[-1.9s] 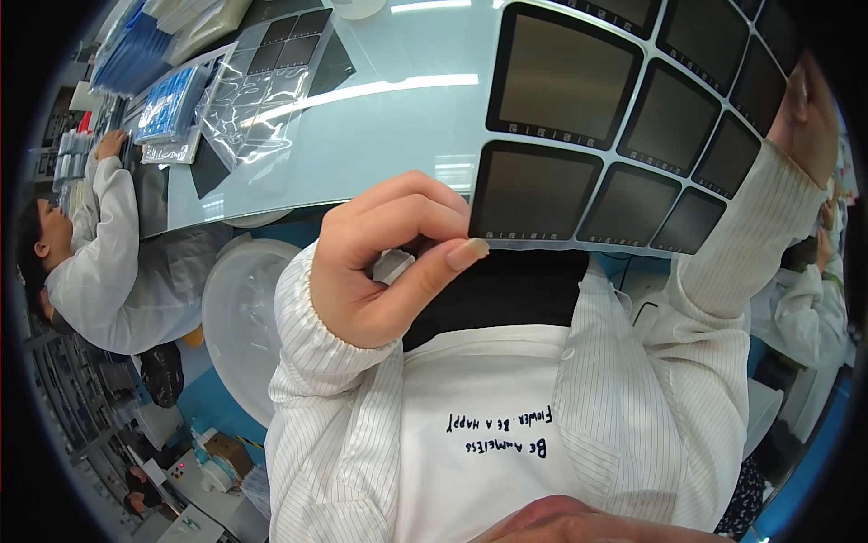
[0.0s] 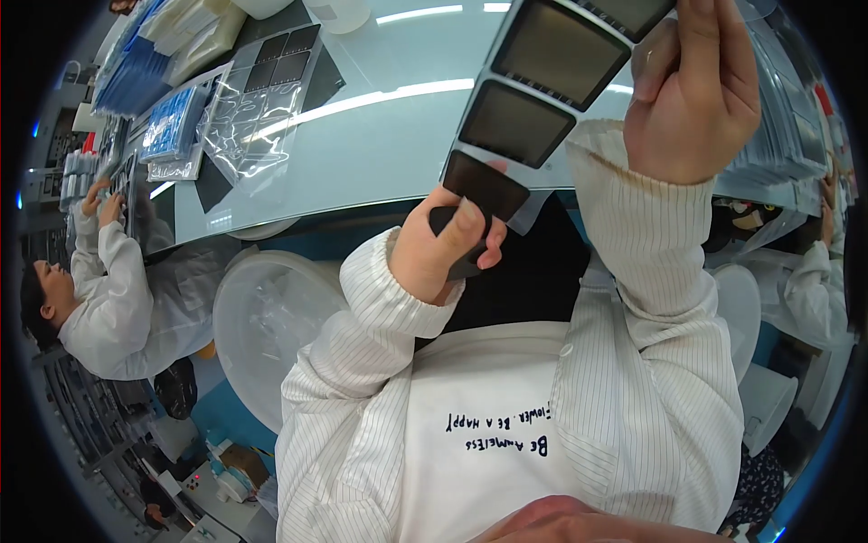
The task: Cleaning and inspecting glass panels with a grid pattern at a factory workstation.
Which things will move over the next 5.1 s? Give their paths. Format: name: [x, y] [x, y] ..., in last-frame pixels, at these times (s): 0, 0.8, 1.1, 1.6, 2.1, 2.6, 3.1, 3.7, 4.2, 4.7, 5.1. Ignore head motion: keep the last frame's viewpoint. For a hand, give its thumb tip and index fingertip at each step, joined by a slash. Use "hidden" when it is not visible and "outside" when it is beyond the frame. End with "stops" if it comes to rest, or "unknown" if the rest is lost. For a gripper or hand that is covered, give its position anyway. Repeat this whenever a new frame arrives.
clear film sheet with a grid of dark panels: [522, 41] [445, 49] [449, 35] [495, 37] [372, 78] [497, 141] [489, 160] [481, 155] [480, 158] [470, 161] [472, 155]
dark glass panel: [461, 242] [475, 288] [477, 285] hidden hidden hidden hidden hidden hidden hidden hidden
left hand: [467, 204]/[503, 179] [465, 248]/[491, 234] [465, 259]/[504, 235] [232, 198]/[249, 174] [394, 207]/[435, 196] [401, 243]/[384, 170] [393, 231]/[384, 172] [373, 230]/[368, 172] [365, 237]/[364, 176] [354, 247]/[342, 177] [354, 241]/[345, 175]
right hand: outside outside outside outside outside [599, 30]/[576, 14] [571, 78]/[561, 52] [567, 67]/[555, 49] [571, 60]/[557, 44] stops

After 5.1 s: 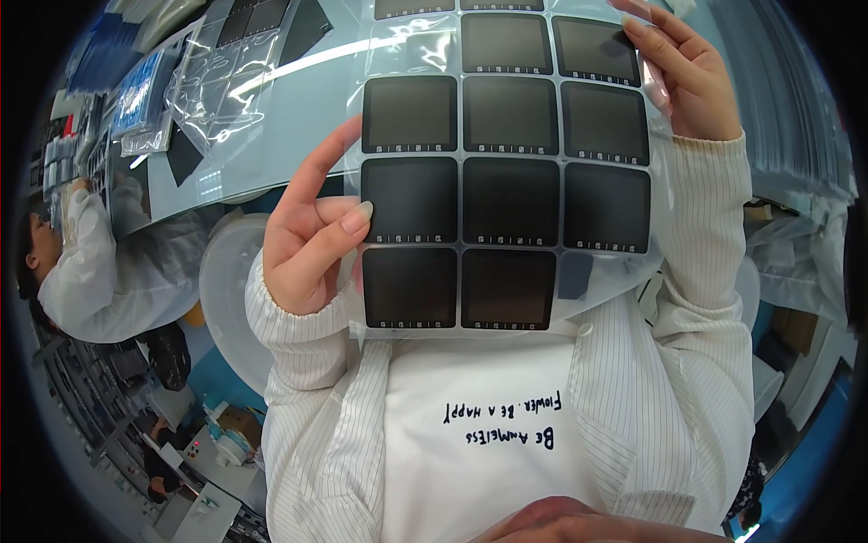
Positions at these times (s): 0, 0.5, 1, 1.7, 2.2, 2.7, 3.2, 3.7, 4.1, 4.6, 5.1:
clear film sheet with a grid of dark panels: [511, 115] [503, 110] [507, 105] [467, 51] [468, 38] stops
mostly empty clear backing film: [228, 71] [228, 71] [228, 71] [228, 71] [228, 71] [221, 59] [136, 262] [314, 181] [340, 173] [374, 169] [230, 191]
dark glass panel: [233, 29] [233, 29] [233, 29] [233, 29] [233, 29] [226, 27] [268, 51] [427, 165] [458, 188] [488, 212] [228, 331]
dark glass panel: outside outside outside outside outside outside hidden hidden hidden hidden [369, 193]
dark glass panel: outside outside outside outside outside outside hidden hidden hidden hidden [421, 280]
dark glass panel: [267, 15] [267, 15] [267, 15] [267, 15] [267, 15] [265, 24] hidden hidden hidden hidden [359, 352]
left hand: [355, 216]/[345, 131] [346, 207]/[349, 128] [352, 196]/[355, 124] [374, 129]/[351, 88] [239, 125]/[223, 115] [200, 74]/[162, 98] [77, 251]/[99, 220] [282, 296]/[341, 154] [390, 277]/[348, 228] [400, 241]/[383, 230] [143, 267]/[163, 274]
right hand: [637, 27]/[618, 3] [625, 22]/[603, 3] [646, 17]/outside outside outside [680, 97]/[681, 71] [620, 141]/[609, 100] [430, 300]/[454, 103] [414, 333]/[426, 134] [507, 214]/[470, 190] [694, 102]/[637, 96]

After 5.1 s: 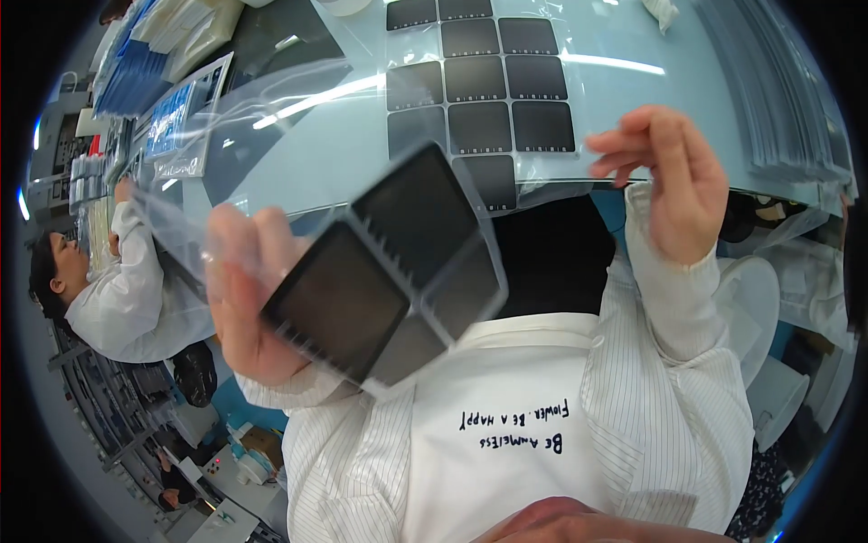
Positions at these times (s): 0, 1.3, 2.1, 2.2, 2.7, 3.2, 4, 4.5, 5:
mostly empty clear backing film: [312, 210] [276, 261] [314, 224] [318, 227] [310, 224] [312, 215] [323, 222] [347, 215] [393, 256]
dark glass panel: [336, 301] [567, 195] [561, 188] [559, 186] [550, 180] [547, 173] [550, 165] [575, 182] [575, 182]
dark glass panel: [418, 217] [362, 220] [436, 204] [437, 207] [400, 203] [394, 177] [411, 188] [437, 191] [505, 277]
dark glass panel: [461, 288] [424, 264] [471, 258] [470, 262] [459, 267] [454, 251] [465, 261] [476, 260] [479, 265]
dark glass panel: [407, 350] [412, 332] [432, 325] [429, 326] [415, 334] [407, 318] [414, 321] [423, 313] [473, 346]
left hand: [227, 266]/[242, 275] [273, 382]/[266, 315] [268, 338]/[290, 296] [271, 323]/[294, 290] [218, 302]/[269, 291] [214, 255]/[264, 274] [227, 255]/[279, 275] [251, 230]/[297, 253] [361, 279]/[375, 273]
right hand: [677, 125]/[632, 125] [602, 210]/[600, 195] [582, 211]/[583, 194] [579, 213]/[580, 194] [549, 207]/[555, 168] [567, 190]/[575, 131] [557, 178]/[548, 134] [600, 151]/[598, 89] [457, 304]/[434, 214]

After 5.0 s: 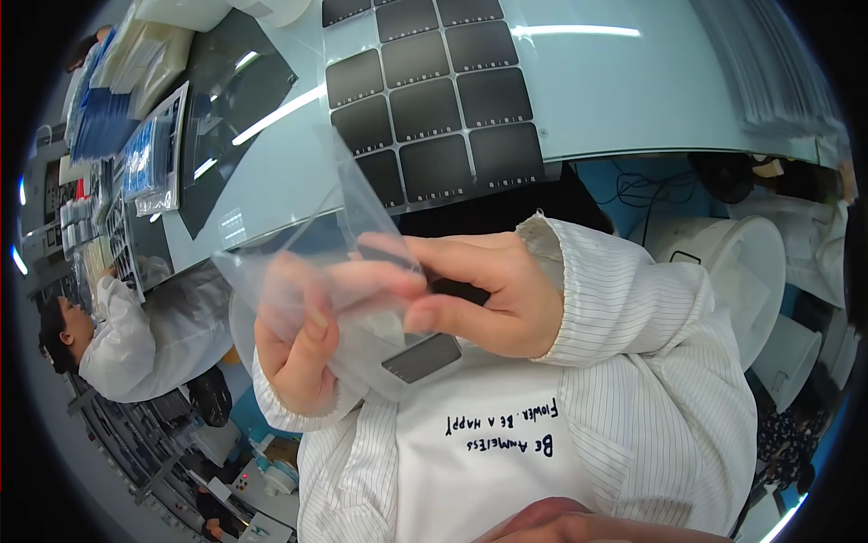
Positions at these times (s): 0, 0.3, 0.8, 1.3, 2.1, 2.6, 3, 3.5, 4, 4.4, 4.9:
mostly empty clear backing film: [339, 278] [348, 263] [332, 254] [230, 209] [245, 206] [250, 230] [268, 319] [189, 254] [209, 252] [207, 254] [291, 248]
dark glass panel: [448, 285] [437, 267] [502, 270] outside outside stops
dark glass panel: [427, 278] [425, 284] [421, 296] [340, 190] [326, 161] [373, 231] [368, 296] [396, 43] [318, 55] [327, 46] [307, 38]
dark glass panel: [422, 358] [416, 350] [370, 325] [319, 271] [340, 230] [360, 296] [358, 331] [255, 258] [261, 234] [268, 235] [383, 303]
left hand: [311, 307]/[325, 298] [306, 299]/[328, 291] [260, 279]/[289, 264] [169, 260]/[207, 249] [273, 260]/[217, 222] [303, 293]/[224, 257] [310, 320]/[266, 291] [193, 278]/[161, 258] [207, 266]/[175, 244] [213, 270]/[171, 251] [327, 307]/[255, 265]
right hand: [411, 314]/[376, 229] [424, 310]/[386, 224] [541, 366]/[446, 227] [497, 1]/outside [466, 62]/outside [421, 310]/[370, 202] [420, 356]/[355, 282] [423, 92]/[385, 23] [329, 66]/[332, 44] [335, 58]/[346, 37] [382, 363]/[337, 259]

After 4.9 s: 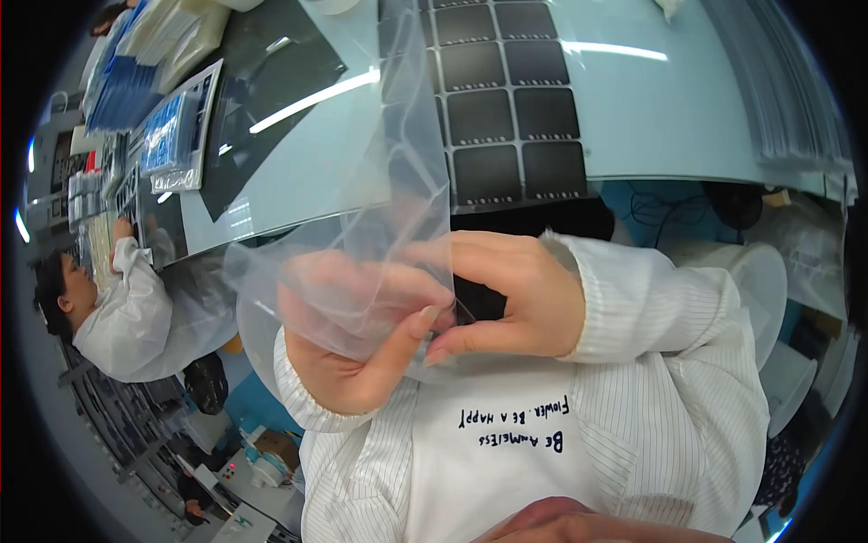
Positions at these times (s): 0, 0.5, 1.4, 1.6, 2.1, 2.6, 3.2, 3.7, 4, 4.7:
clear film sheet with a grid of dark panels: [472, 64] [472, 64] [472, 64] [472, 64] [472, 64] [472, 64] [472, 64] [472, 64] [472, 64] [456, 75]
mostly empty clear backing film: [366, 244] [352, 218] [308, 307] [304, 299] hidden hidden hidden hidden hidden hidden
dark glass panel: [553, 168] [553, 168] [553, 168] [553, 168] [553, 168] [553, 168] [562, 168] [464, 280] hidden hidden
dark glass panel: [411, 30] [411, 30] [411, 30] [411, 30] [411, 30] [411, 30] [411, 30] [411, 30] [411, 30] [388, 42]
dark glass panel: [464, 310] [463, 345] [462, 288] [519, 253] [561, 277] [642, 173] [599, 91] [597, 119] [599, 171] [547, 185]
left hand: [403, 310]/[333, 258] [401, 315]/[349, 235] [310, 333]/[273, 321] [286, 315]/[241, 311] [526, 184]/[538, 122] [538, 192]/[555, 121] [552, 180]/[562, 132] [457, 283]/[461, 250] [266, 205]/[267, 195] [533, 250]/[540, 223]
right hand: [448, 370]/[411, 261] [472, 383]/[431, 292] [482, 314]/[458, 263] [517, 282]/[505, 229] [566, 309]/[546, 246] [635, 226]/[626, 128] [587, 116]/[594, 80] [587, 156]/[594, 84] [599, 202]/[592, 117] [566, 216]/[566, 178]

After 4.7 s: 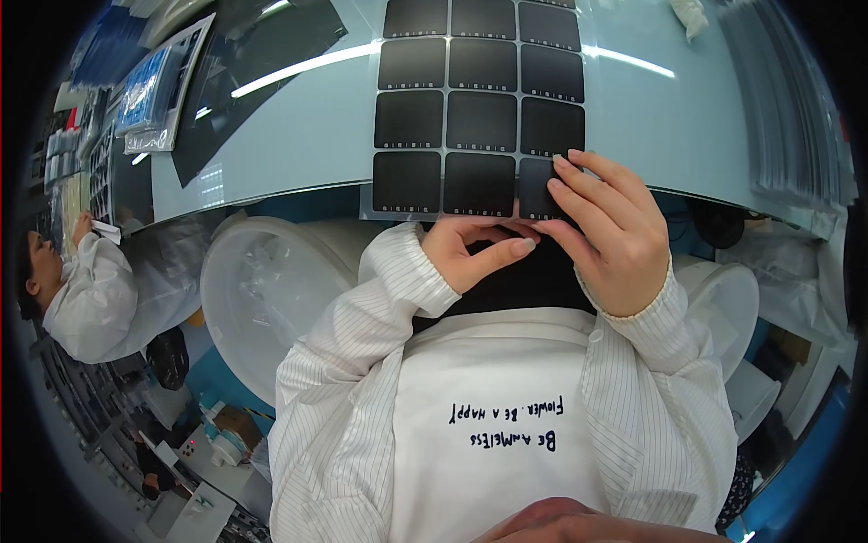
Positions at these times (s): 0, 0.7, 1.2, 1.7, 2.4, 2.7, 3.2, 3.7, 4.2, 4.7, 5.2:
clear film sheet with a grid of dark panels: [483, 65] [472, 61] [474, 38] [485, 38] [494, 38] [488, 40] [483, 35] [478, 28] [475, 27] [487, 13] [489, 24]
dark glass panel: [415, 18] [403, 16] outside outside outside outside outside hidden hidden hidden outside
dark glass panel: [548, 189] [545, 185] [547, 154] [557, 164] [563, 172] [557, 178] [549, 169] [552, 152] [555, 133] [566, 154] [592, 172]
crumpled white wiping cloth: [689, 16] [689, 16] [685, 11] outside [555, 20] [531, 60] [542, 110] [533, 114] [488, 12] outside [417, 57]
left hand: [523, 250]/[531, 223] [554, 213]/[577, 210] [536, 158]/[577, 211] [446, 176]/[479, 217] [448, 184]/[479, 226] [453, 188]/[481, 227] [452, 168]/[479, 212] [454, 160]/[475, 195] [459, 155]/[482, 190] [486, 163]/[502, 197] [507, 198]/[516, 224]
right hand: [561, 221]/[569, 185] [668, 158]/[680, 113] [672, 4]/outside [559, 23]/outside [553, 47]/[552, 18] [545, 90]/[543, 54] [561, 128]/[560, 96] [541, 132]/[544, 99] [472, 79]/[477, 52] [428, 44]/[430, 15] [433, 81]/[434, 45]

